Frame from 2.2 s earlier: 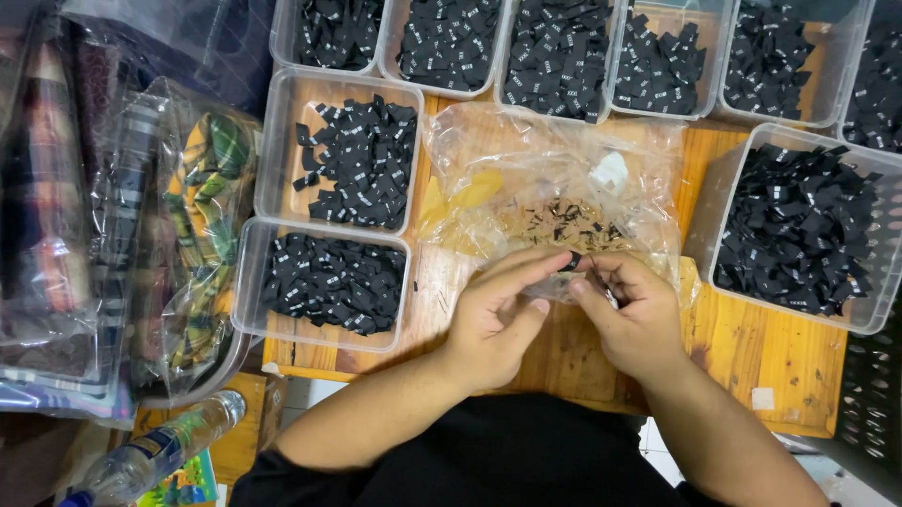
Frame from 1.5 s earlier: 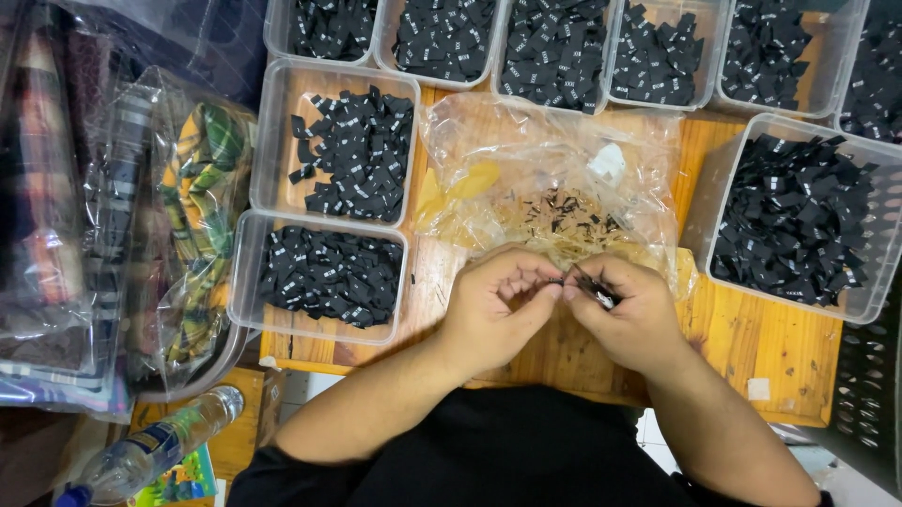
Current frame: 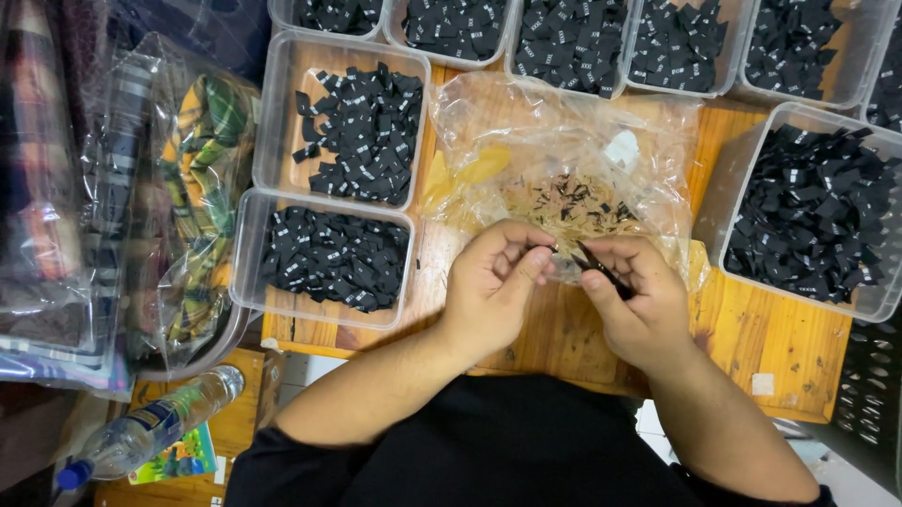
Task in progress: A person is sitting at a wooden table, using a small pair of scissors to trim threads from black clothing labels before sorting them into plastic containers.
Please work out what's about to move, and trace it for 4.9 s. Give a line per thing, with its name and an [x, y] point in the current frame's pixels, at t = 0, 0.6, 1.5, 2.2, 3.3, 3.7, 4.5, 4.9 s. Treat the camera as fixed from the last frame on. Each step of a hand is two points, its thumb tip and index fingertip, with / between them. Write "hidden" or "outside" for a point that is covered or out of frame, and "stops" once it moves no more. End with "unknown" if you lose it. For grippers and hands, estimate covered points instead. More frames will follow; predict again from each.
small black thread snips: [602, 270] [597, 275] [593, 276] [594, 276] [611, 263] [608, 265] [620, 258] [696, 61]
black clothing label: [554, 249] [552, 253] [553, 253] [555, 256] [557, 235] [546, 237] [570, 253] [647, 35]
left hand: [540, 250]/[551, 238] [539, 251]/[552, 242] [542, 250]/[554, 246] [555, 254]/[558, 243] [524, 242]/[558, 222] [522, 247]/[549, 220] [549, 267]/[551, 225] [548, 265]/[550, 258]
right hand: [589, 265]/[588, 238] [581, 271]/[584, 253] [576, 271]/[579, 257] [575, 268]/[580, 256] [605, 255]/[604, 230] [600, 259]/[602, 232] [586, 251]/[589, 241] [645, 48]/[662, 27]

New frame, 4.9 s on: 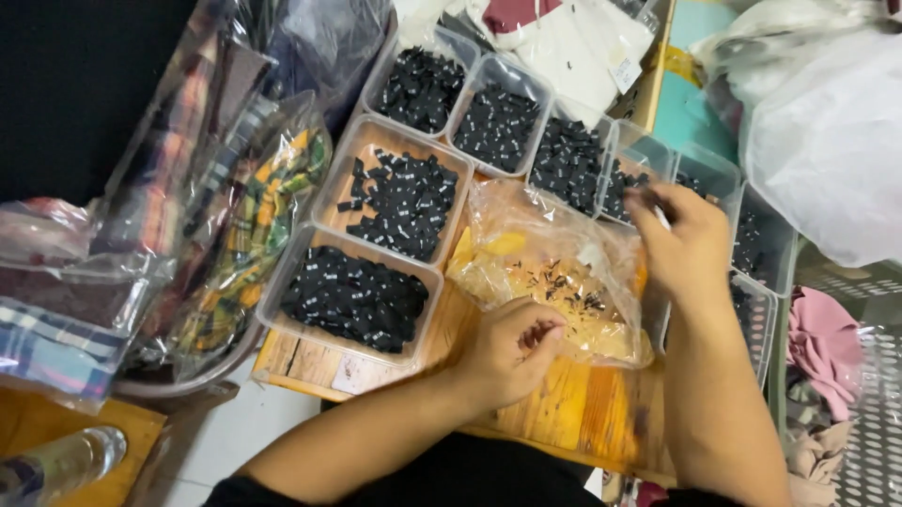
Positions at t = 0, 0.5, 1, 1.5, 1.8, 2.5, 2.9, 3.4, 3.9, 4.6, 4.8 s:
small black thread snips: [661, 215] [626, 202] [800, 298] [789, 351] [783, 346] [780, 343] [749, 333] [780, 338] [797, 371] [650, 380] [683, 385]
black clothing label: hidden hidden hidden hidden hidden hidden hidden hidden [752, 328] [628, 324] [630, 324]
left hand: [563, 338]/[566, 332] [573, 346]/[574, 350] [566, 352]/[575, 341] [559, 358]/[574, 346] [561, 355]/[574, 345] [566, 347]/[576, 341] [566, 358]/[575, 348] [567, 361]/[579, 353] [588, 345]/[595, 335] [620, 329]/[619, 315] [618, 328]/[622, 313]
right hand: [630, 201]/[640, 191] [607, 196]/[600, 201] [782, 284]/[771, 265] [767, 331]/[766, 314] [762, 330]/[758, 324] [766, 328]/[766, 320] [740, 320]/[743, 325] [762, 326]/[757, 325] [768, 332]/[772, 332] [611, 346]/[634, 313] [645, 346]/[664, 312]

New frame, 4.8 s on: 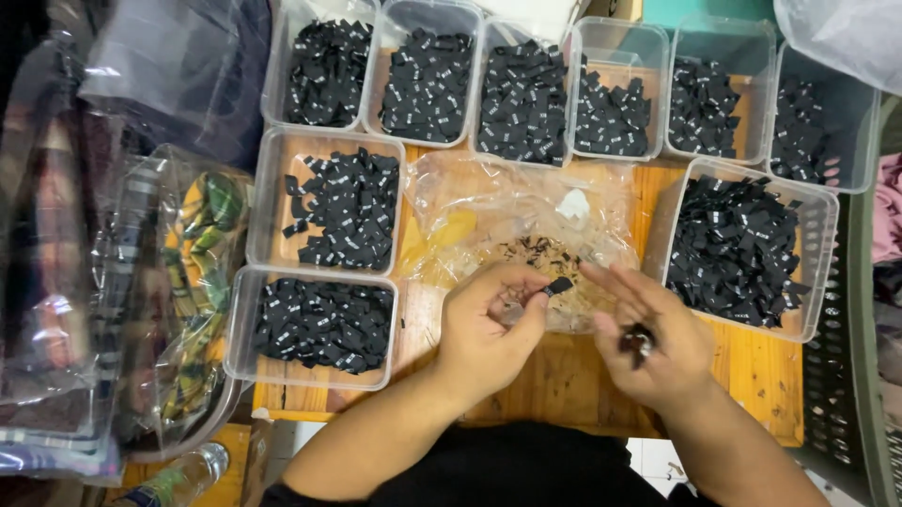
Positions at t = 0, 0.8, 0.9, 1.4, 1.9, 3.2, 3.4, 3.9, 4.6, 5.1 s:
small black thread snips: [638, 342] [612, 328] [612, 328] [569, 310] [575, 302] [576, 305] [576, 306] [575, 305] stops
black clothing label: [558, 286] [558, 296] [560, 295] [529, 267] [528, 267] [545, 281] [546, 280] [545, 280] [542, 277] [537, 275]
left hand: [546, 293]/[546, 276] [557, 300]/[563, 288] [555, 300]/[563, 285] [527, 272]/[536, 263] [527, 274]/[533, 263] [541, 279]/[541, 273] [542, 282]/[541, 275] [543, 283]/[542, 276] [539, 275]/[541, 269] [533, 276]/[536, 274]
right hand: [593, 302]/[609, 259] [569, 305]/[574, 282] [568, 309]/[574, 287] [560, 324]/[560, 284] [570, 308]/[571, 283] [557, 303]/[559, 283] [559, 302]/[561, 284] [554, 304]/[558, 288] [551, 299]/[553, 287] [549, 292]/[552, 283]

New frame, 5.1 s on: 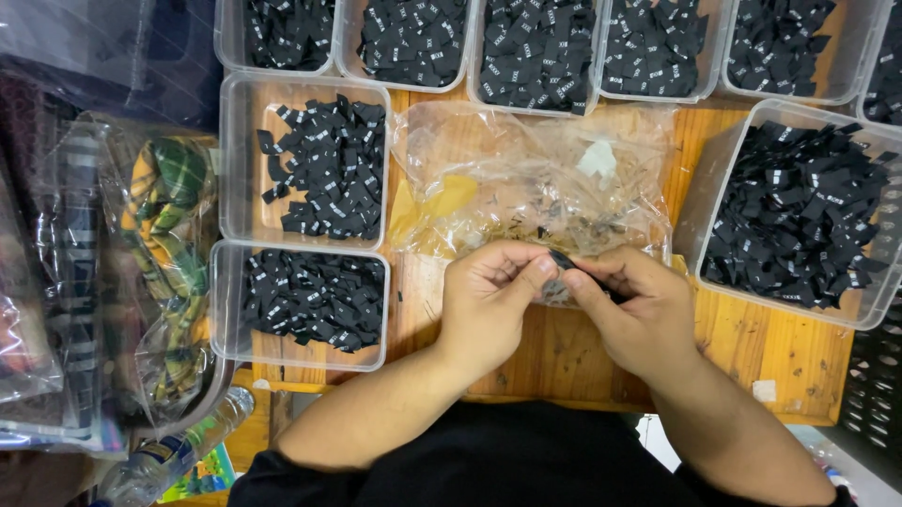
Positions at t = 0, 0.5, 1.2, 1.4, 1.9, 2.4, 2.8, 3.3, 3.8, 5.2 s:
small black thread snips: [593, 283] [593, 281] [598, 302] [576, 327] [608, 287] [617, 281] [609, 282] [606, 288] stops
left hand: [550, 257]/[554, 255] [550, 256]/[551, 253] [541, 250]/[546, 237] [540, 256]/[545, 245] [545, 261]/[552, 253] [541, 261]/[549, 255] [542, 264]/[549, 258] stops
right hand: [569, 274]/[572, 262] [573, 272]/[574, 258] [566, 302]/[582, 261] [558, 342]/[560, 297] [599, 284]/[595, 262] [597, 291]/[618, 260] [595, 290]/[616, 264] [607, 294]/[604, 264] [598, 292]/[602, 272] [601, 298]/[608, 279]

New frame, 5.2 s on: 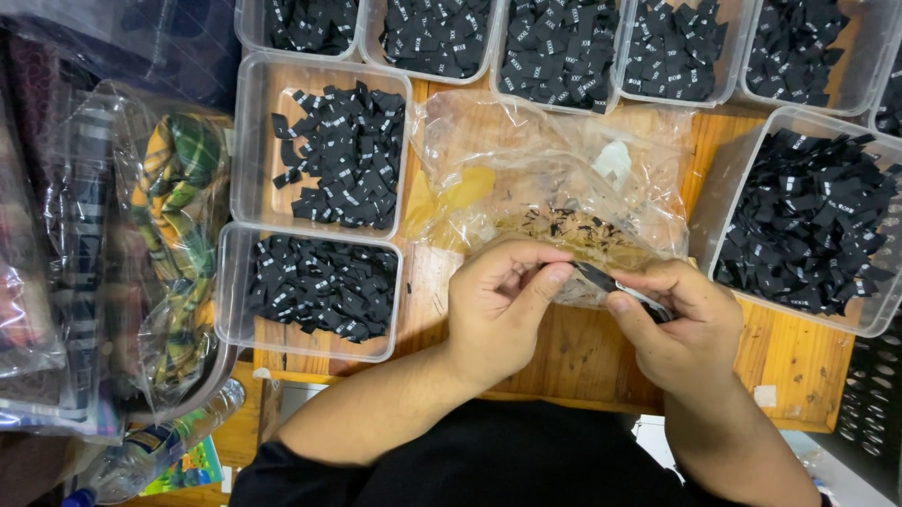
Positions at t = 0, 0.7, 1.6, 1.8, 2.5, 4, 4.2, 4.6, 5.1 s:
left hand: [566, 267]/[567, 256] [569, 270]/[572, 259] [573, 273]/[574, 263] [573, 272]/[574, 262] [563, 253]/[568, 247] [565, 253]/[570, 236] [566, 255]/[571, 238] [561, 251]/[570, 248] [574, 273]/[579, 269]
right hand: [613, 296]/[620, 277] [611, 297]/[618, 280] [609, 297]/[618, 280] [609, 295]/[618, 279] [600, 272]/[609, 267] [613, 272]/[618, 257] [615, 270]/[622, 255] [608, 283]/[622, 261] [597, 295]/[616, 266]

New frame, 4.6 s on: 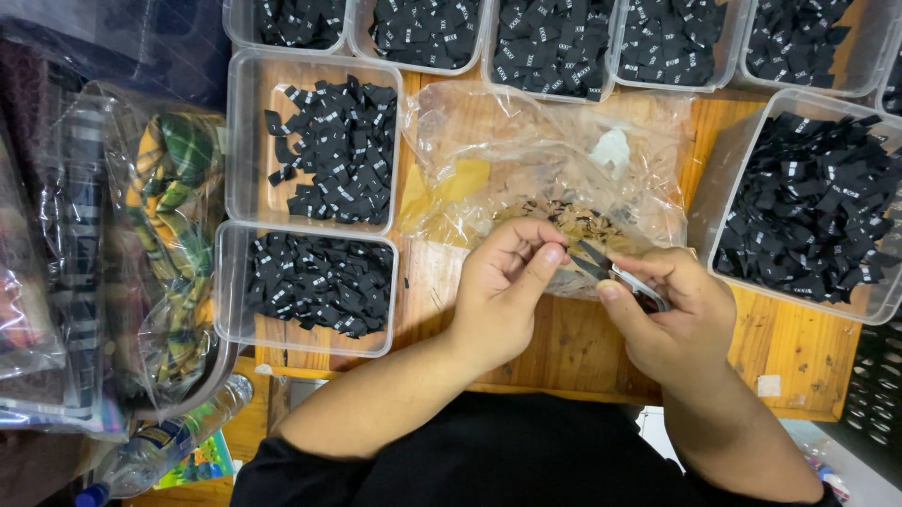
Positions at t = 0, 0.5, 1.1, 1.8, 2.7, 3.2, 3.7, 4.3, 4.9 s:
small black thread snips: [620, 276] [620, 286] [633, 281] [631, 271] [606, 269] [600, 270] stops
black clothing label: [565, 249] [574, 267] [595, 272] [592, 262] [571, 240] [569, 247] [572, 250] stops
left hand: [556, 244]/[565, 241] [568, 266]/[574, 262] [589, 268]/[593, 260] [588, 263]/[589, 255] [564, 243]/[570, 232] [564, 248]/[568, 237] [569, 255]/[575, 246] stops
right hand: [606, 275]/[620, 253] [595, 287]/[614, 258] [596, 276]/[602, 263] [606, 263]/[602, 255] [613, 271]/[588, 263] [602, 272]/[576, 263] [599, 270]/[573, 268] [599, 273]/[575, 276] [598, 279]/[586, 289]

